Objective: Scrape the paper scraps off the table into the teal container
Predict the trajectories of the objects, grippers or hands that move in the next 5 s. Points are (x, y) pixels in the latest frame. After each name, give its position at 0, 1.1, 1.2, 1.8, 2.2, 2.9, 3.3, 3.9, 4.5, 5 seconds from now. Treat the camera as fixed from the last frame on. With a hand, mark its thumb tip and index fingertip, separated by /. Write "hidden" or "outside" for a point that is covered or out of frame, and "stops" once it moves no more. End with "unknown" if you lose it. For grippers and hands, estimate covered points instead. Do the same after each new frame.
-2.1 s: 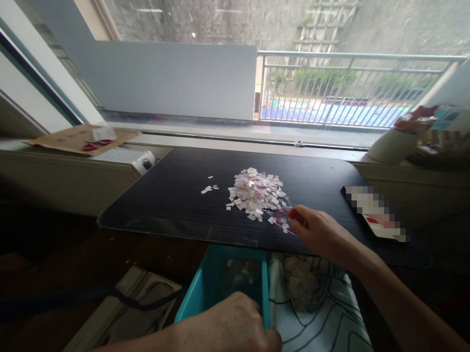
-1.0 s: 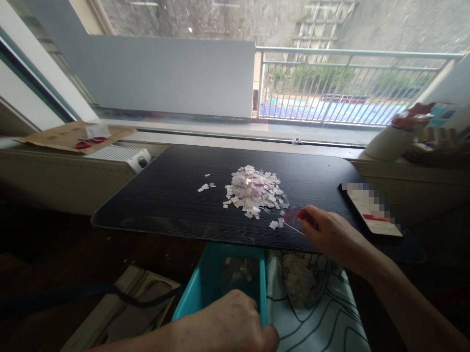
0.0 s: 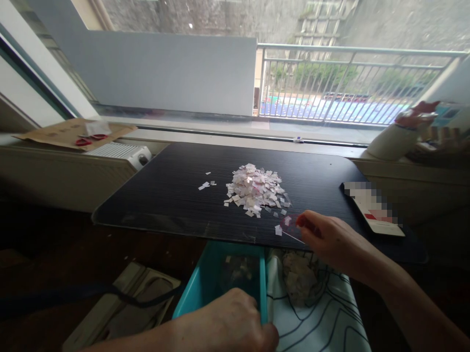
translucent red plastic scraper: (295, 229) (310, 245) (312, 246) (275, 212) (269, 214) (263, 214) (279, 233) (288, 239) (298, 228) (317, 243)
small clump of white paper scraps: (280, 229) (297, 254) (299, 256) hidden hidden hidden hidden hidden hidden hidden
left hand: outside/(257, 350) (243, 346)/(249, 347) (244, 347)/(249, 348) outside unknown
right hand: (303, 226)/(302, 232) (322, 242)/(328, 253) (322, 243)/(328, 253) (284, 216)/(283, 219) (279, 216)/(279, 221) (273, 216)/(273, 222) (289, 233)/(292, 241) (301, 239)/(309, 249) (308, 231)/(314, 238) (328, 241)/(331, 251)

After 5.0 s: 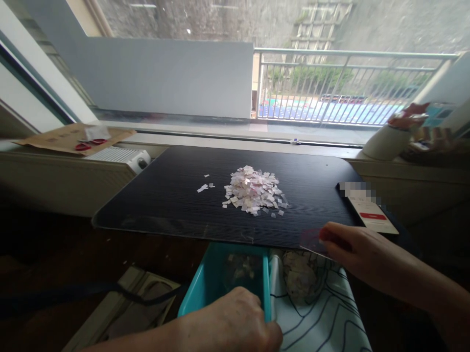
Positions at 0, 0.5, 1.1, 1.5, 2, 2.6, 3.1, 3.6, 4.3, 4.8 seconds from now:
translucent red plastic scraper: (313, 242) (279, 213) (267, 232) (263, 218) (263, 230) (265, 229) (260, 221) (247, 238) (268, 209) (277, 213)
teal plastic container: (231, 281) (235, 278) (236, 278) (236, 279) (236, 278) (238, 278) (237, 279) (236, 280) (220, 280) (221, 279)
left hand: outside/(260, 349) outside/(267, 351) outside/(268, 349) outside/(268, 341) outside/(266, 347) outside/(267, 347) outside/(268, 347) outside (242, 351)/(247, 342) (245, 350)/(250, 342)
right hand: (323, 239)/(326, 249) (289, 218)/(285, 218) (282, 233)/(276, 235) (275, 223)/(271, 224) (277, 233)/(272, 235) (278, 233)/(272, 234) (270, 226)/(265, 227) (262, 240)/(256, 244) (277, 211)/(275, 214) (286, 216)/(283, 219)

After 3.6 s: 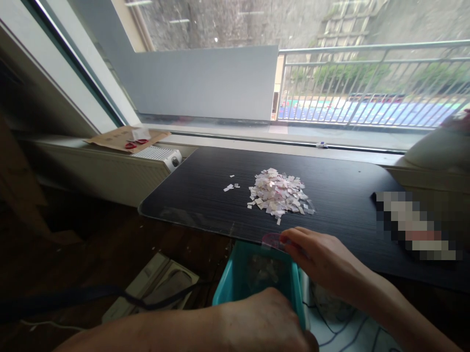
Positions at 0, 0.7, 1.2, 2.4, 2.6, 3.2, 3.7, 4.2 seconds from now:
translucent red plastic scraper: (273, 240) (296, 213) (304, 218) (286, 235) (289, 233) (303, 221) (312, 228) (327, 230)
teal plastic container: (261, 280) (245, 278) (246, 277) (258, 278) (258, 278) (254, 278) stops
small clump of white paper scraps: hidden hidden hidden hidden hidden (289, 224) (296, 224) (304, 230)
left hand: outside outside/(272, 344) (270, 351)/(276, 345) outside outside outside outside/(284, 350) (280, 351)/(283, 347)
right hand: (290, 244)/(282, 247) (306, 216)/(302, 219) (315, 222)/(311, 225) (298, 238)/(296, 245) (302, 239)/(300, 246) (312, 225)/(310, 228) (328, 232)/(327, 237) (339, 233)/(337, 238)

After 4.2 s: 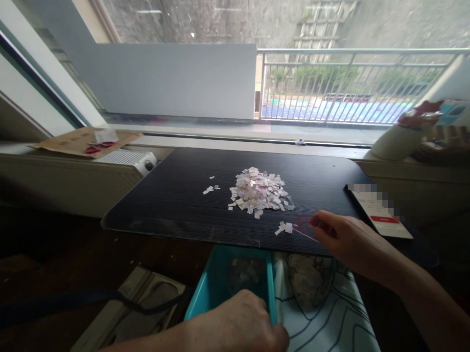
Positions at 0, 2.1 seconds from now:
translucent red plastic scraper: (305, 226) (324, 249)
right hand: (315, 228)/(314, 232) (332, 249)/(344, 262)

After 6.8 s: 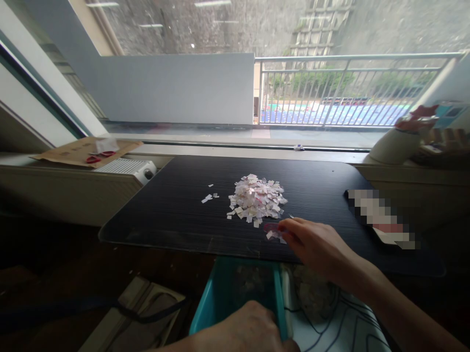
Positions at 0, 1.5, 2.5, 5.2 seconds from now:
translucent red plastic scraper: (273, 231) (278, 229) (284, 241) (278, 231)
right hand: (287, 232)/(281, 233) (292, 229)/(288, 233) (298, 242)/(292, 245) (292, 234)/(287, 236)

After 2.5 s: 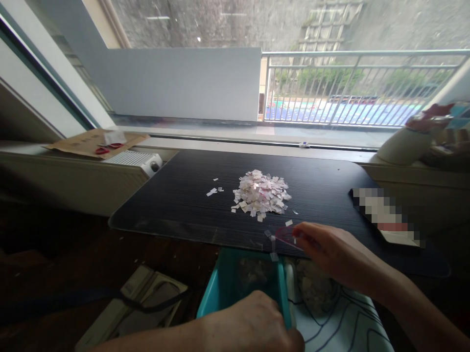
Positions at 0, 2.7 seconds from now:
translucent red plastic scraper: (286, 235) (280, 225)
teal plastic container: (247, 286) (236, 283)
left hand: outside outside/(270, 343)
right hand: (299, 236)/(293, 239) (294, 228)/(289, 230)

